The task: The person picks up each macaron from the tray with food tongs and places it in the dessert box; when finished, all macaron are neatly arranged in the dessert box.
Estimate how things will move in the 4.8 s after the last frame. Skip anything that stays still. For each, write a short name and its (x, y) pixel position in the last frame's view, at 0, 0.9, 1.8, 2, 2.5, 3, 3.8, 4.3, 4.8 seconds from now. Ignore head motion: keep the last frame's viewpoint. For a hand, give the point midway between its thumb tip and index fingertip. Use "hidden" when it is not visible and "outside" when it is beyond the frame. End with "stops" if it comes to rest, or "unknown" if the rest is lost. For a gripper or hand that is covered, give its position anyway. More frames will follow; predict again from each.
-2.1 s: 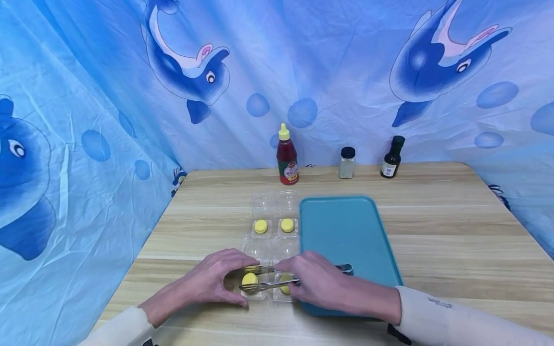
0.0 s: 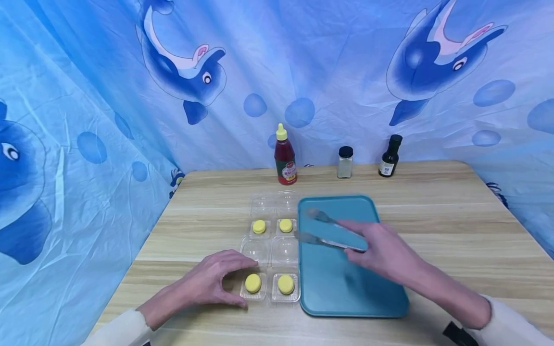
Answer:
metal food tongs: (346, 238) (427, 227) (432, 240) stops
left hand: (247, 289) (247, 288) (247, 289) (247, 289) (245, 280) (247, 220) (269, 195) (273, 197) (277, 194)
right hand: (338, 237) (423, 219) (432, 227) (434, 227) (418, 207) (347, 195) (297, 194) (292, 197) (292, 196)

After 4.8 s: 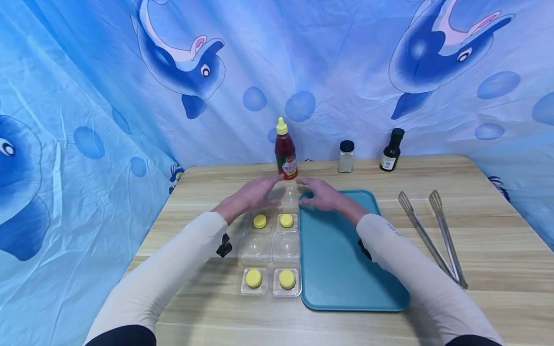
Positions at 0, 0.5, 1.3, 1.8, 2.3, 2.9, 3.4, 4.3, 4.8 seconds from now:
clear plastic box lid: (288, 195) (288, 188) (287, 193) (288, 195) (286, 203) (286, 215) stops
left hand: (277, 189) (277, 187) (273, 186) (270, 195) (272, 203) (274, 216) stops
right hand: (293, 191) (293, 185) (295, 190) (298, 196) (293, 203) (287, 214) stops

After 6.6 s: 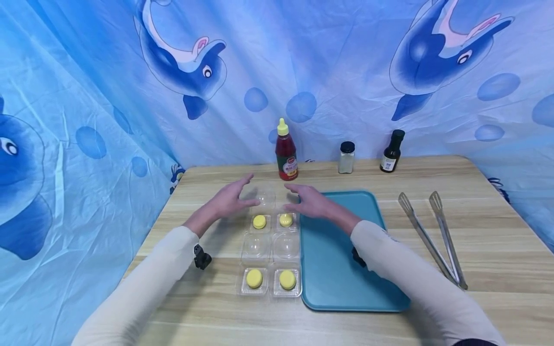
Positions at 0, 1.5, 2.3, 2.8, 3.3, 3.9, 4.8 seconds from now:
clear plastic box lid: (263, 198) (264, 190) (262, 194) (262, 197) (259, 205) (259, 217) (258, 218)
left hand: (250, 186) (251, 192) (248, 193) (248, 194) (248, 204) (247, 216) (246, 218)
right hand: (279, 196) (266, 190) (266, 191) (269, 197) (260, 204) (260, 214) (259, 218)

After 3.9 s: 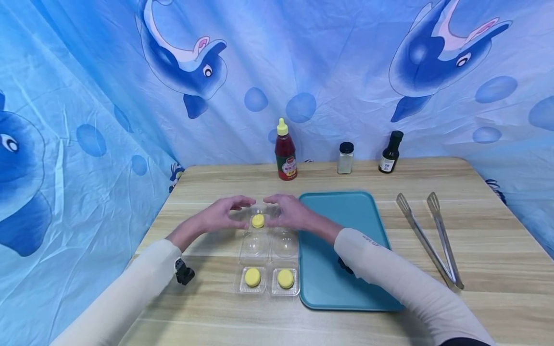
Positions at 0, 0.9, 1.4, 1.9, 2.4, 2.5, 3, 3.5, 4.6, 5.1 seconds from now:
left hand: (246, 215) (245, 217) (246, 218) (247, 219) (246, 215) (247, 212) (264, 228) (267, 245) (270, 241) (273, 236)
right hand: (259, 214) (258, 217) (259, 218) (259, 219) (264, 213) (267, 212) (283, 230) (289, 243) (291, 240) (293, 231)

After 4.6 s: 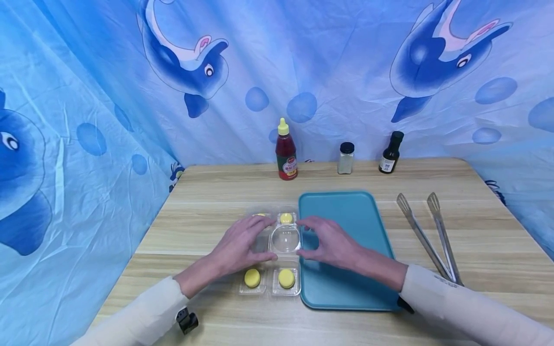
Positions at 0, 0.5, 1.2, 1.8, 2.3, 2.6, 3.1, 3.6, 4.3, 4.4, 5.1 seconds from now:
clear plastic box lid: (286, 239) (288, 239) (287, 240) (288, 241) (286, 251) (286, 266) (286, 277) stops
left hand: (271, 240) (274, 235) (271, 235) (273, 240) (273, 253) (274, 267) (273, 282) (274, 283) (273, 283) (273, 278) (247, 236)
right hand: (292, 239) (294, 231) (299, 237) (298, 243) (288, 251) (289, 265) (288, 280) (288, 283) (286, 279) (285, 273) (269, 247)

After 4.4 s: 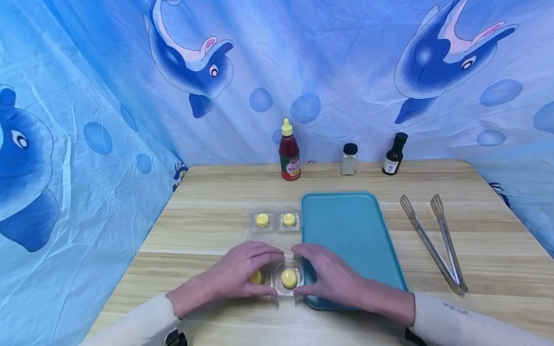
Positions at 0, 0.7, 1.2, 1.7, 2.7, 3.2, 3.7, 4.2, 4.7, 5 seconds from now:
clear plastic box lid: (257, 239) (257, 239) (257, 245) (255, 244) (258, 238) (264, 232) (267, 230) (261, 241) (259, 255) (255, 268)
left hand: (276, 277) (250, 235) (238, 237) (238, 241) (239, 235) (245, 232) (248, 235) (243, 245) (250, 256) (245, 266)
right hand: (288, 272) (272, 247) (266, 245) (262, 244) (265, 237) (275, 234) (275, 234) (262, 238) (261, 257) (257, 267)

